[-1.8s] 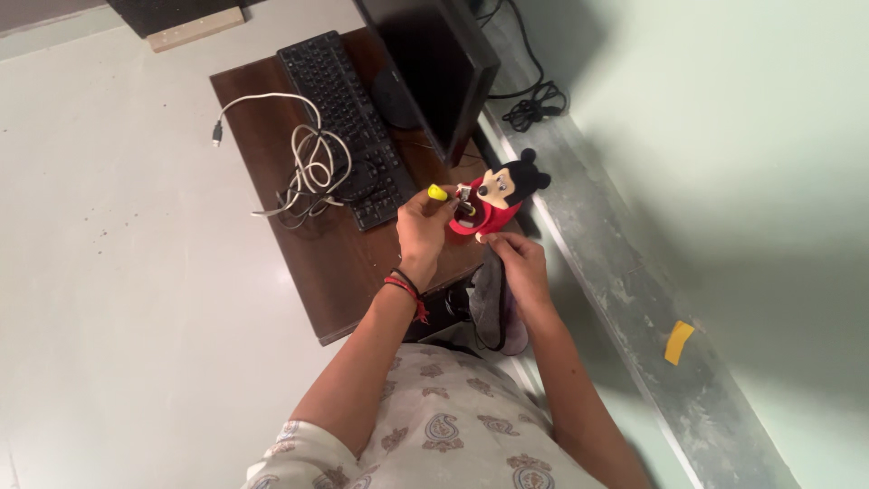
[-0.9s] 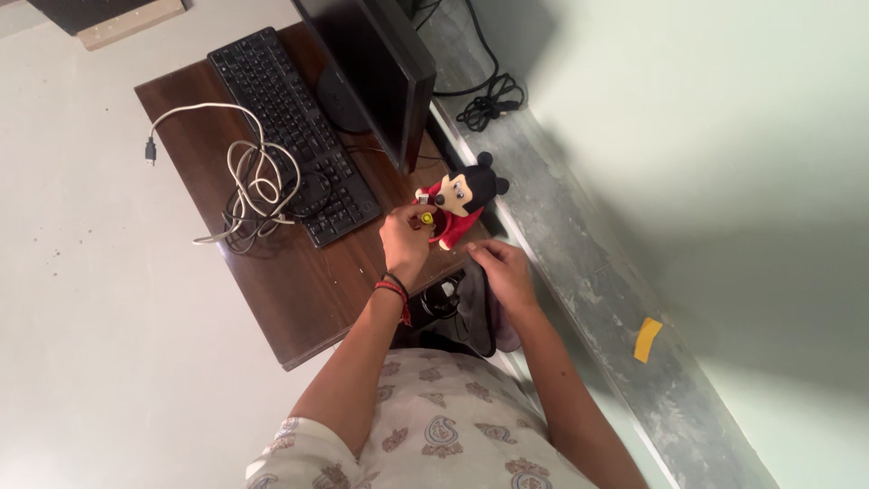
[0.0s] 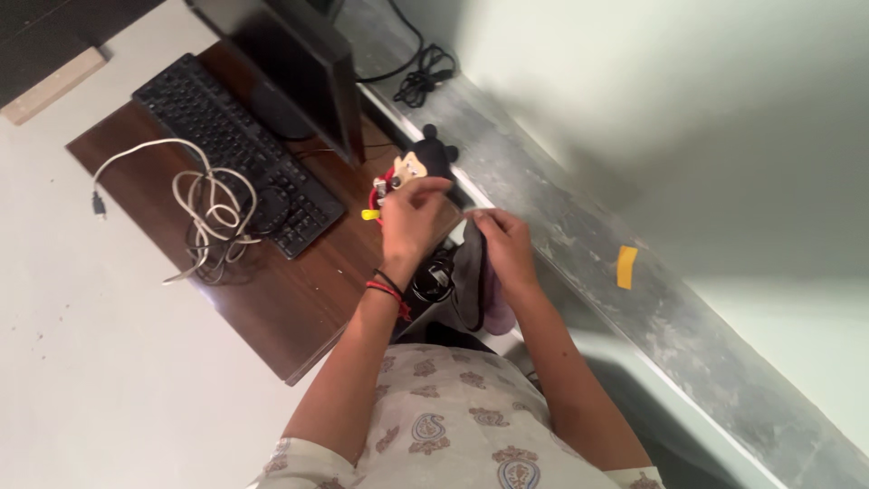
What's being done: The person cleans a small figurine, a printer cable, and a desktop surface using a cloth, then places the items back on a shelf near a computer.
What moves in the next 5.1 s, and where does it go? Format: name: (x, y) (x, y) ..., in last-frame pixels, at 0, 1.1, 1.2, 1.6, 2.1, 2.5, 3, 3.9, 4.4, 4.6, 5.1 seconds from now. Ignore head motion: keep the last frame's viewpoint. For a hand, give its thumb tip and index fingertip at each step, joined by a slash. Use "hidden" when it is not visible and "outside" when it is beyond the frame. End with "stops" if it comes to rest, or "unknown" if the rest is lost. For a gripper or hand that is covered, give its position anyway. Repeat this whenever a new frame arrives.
grey and pink cloth: (479, 280) (532, 254) (533, 254) (527, 253) (474, 279) (421, 261) (408, 271) (421, 250) (444, 265) (427, 279) (420, 267)
flat yellow strip: (626, 266) (626, 255) (628, 254) (613, 250) (521, 196) (418, 189) (375, 203) (399, 229) (395, 208) (405, 210) (418, 216)
left hand: (438, 194)/(444, 183) (531, 184)/(531, 214) (531, 182)/(534, 211) (530, 185)/(531, 208) (500, 218)/(498, 211) (407, 199)/(408, 195) (370, 208)/(365, 209) (395, 216)/(409, 203) (376, 203)/(391, 196) (382, 201)/(395, 209) (402, 200)/(400, 204)
right hand: (478, 215)/(469, 217) (615, 260)/(637, 259) (617, 260)/(639, 257) (606, 251)/(620, 248) (515, 198)/(525, 188) (445, 208)/(436, 205) (419, 214)/(418, 201) (406, 225)/(412, 207) (442, 217)/(454, 191) (420, 217)/(429, 198) (421, 205)/(416, 198)

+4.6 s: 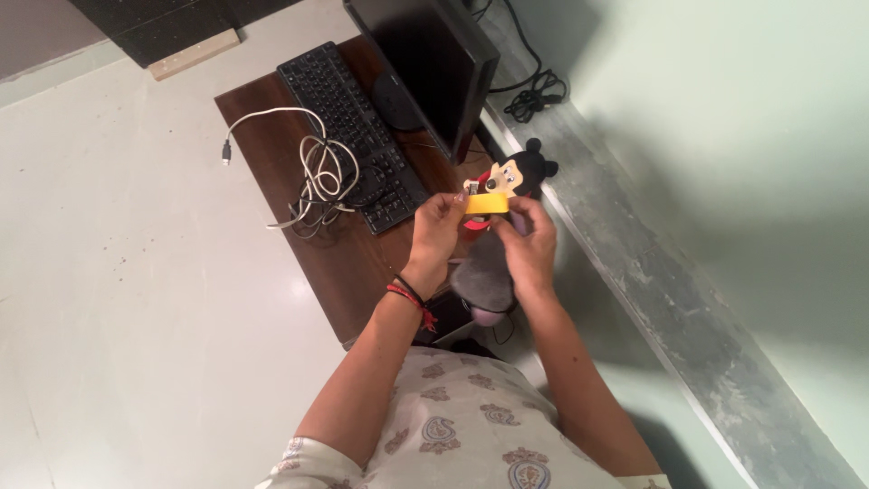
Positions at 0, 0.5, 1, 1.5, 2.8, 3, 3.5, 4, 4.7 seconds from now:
grey and pink cloth: (486, 276) (483, 263) (443, 269) (438, 271) (465, 257) (482, 256) (512, 258) (515, 257) (494, 259)
flat yellow strip: (486, 204) (500, 211) (541, 202) (505, 223) hidden hidden hidden hidden hidden
left hand: (461, 196)/(470, 206) (482, 197)/(478, 201) (456, 197)/(448, 203) (441, 196)/(439, 202) (481, 187)/(481, 188) (502, 190)/(501, 195) (533, 195)/(533, 199) (534, 198)/(535, 202) (507, 193)/(506, 199)
right hand: (494, 217)/(506, 201) (499, 205)/(494, 198) (540, 203)/(545, 196) (503, 223)/(508, 216) (554, 221)/(561, 217) (623, 234)/(635, 243) (648, 257)/(654, 267) (647, 252)/(650, 263) (571, 216)/(576, 206)

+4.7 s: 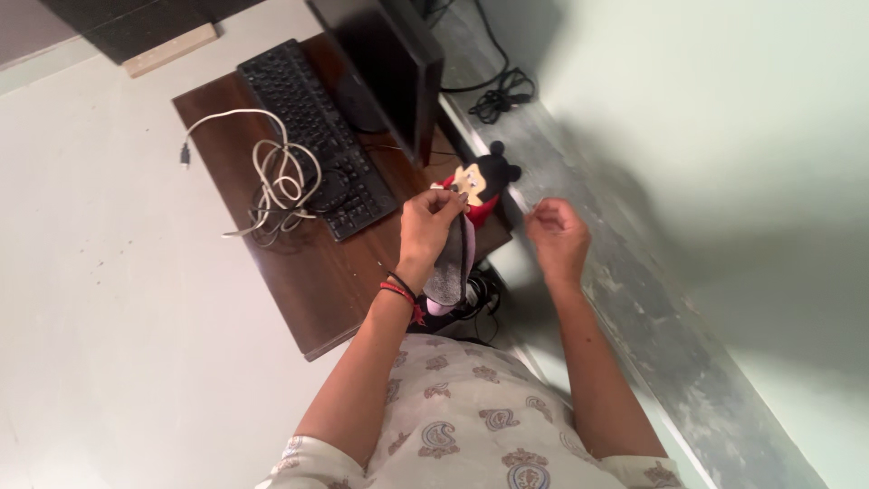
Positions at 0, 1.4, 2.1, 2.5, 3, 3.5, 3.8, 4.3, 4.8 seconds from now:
grey and pink cloth: (452, 265) (428, 275) (439, 326) (477, 403) outside outside outside outside outside
left hand: (463, 197)/(463, 203) (434, 210)/(437, 210) (469, 275)/(469, 282) (503, 363)/(499, 373) (585, 461)/(583, 458) outside outside outside outside
right hand: (531, 217)/(535, 207) (437, 227)/(440, 214) (456, 319)/(458, 318) (503, 421)/(503, 404) outside outside outside outside outside

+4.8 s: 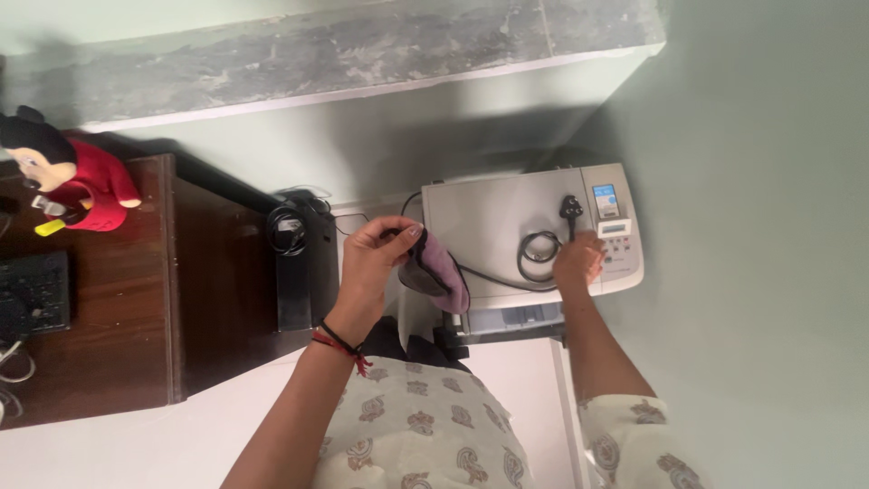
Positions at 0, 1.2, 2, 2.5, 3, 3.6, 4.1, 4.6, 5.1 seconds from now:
grey and pink cloth: (434, 273) (375, 286) (160, 327) (125, 353) (168, 353) (177, 335) (190, 357) (224, 376) (211, 364)
black power cable with plug: (542, 253) (434, 259) outside outside outside outside outside outside outside
left hand: (416, 232)/(414, 227) (358, 215)/(367, 226) (140, 222)/(173, 211) (85, 241)/(113, 221) (102, 247)/(119, 220) (146, 272)/(155, 241) (112, 260)/(160, 252) (16, 246)/(93, 229) outside/(24, 274)
right hand: (569, 242)/(580, 235) (458, 233)/(456, 224) (180, 268)/(184, 238) (72, 348)/(107, 302) (172, 323)/(175, 308) (147, 272)/(161, 249) (174, 279)/(196, 289) (199, 299)/(223, 318) (213, 307)/(226, 308)

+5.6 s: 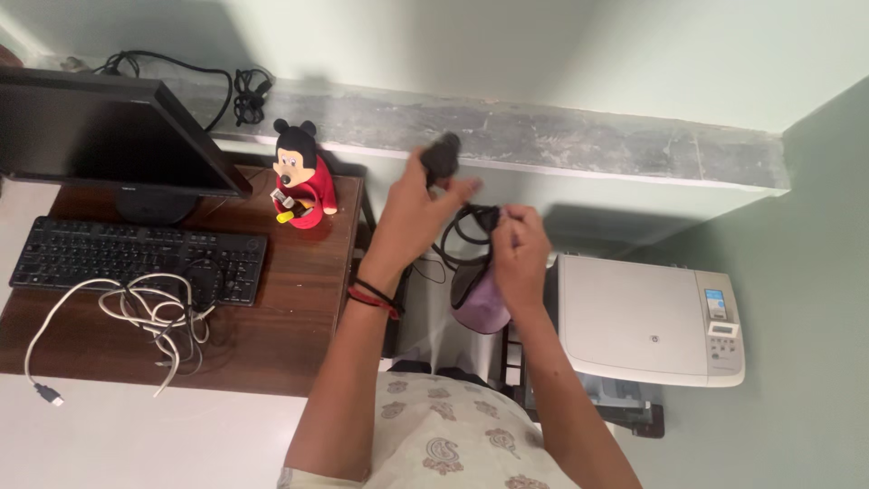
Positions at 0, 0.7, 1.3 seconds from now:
grey and pink cloth: (479, 285) (490, 270) (481, 265)
black power cable with plug: (462, 224) (475, 231) (486, 221)
left hand: (470, 187)/(441, 167) (501, 207)/(476, 213) (497, 238)/(484, 187)
right hand: (501, 220)/(497, 228) (530, 200)/(512, 213) (511, 194)/(512, 187)

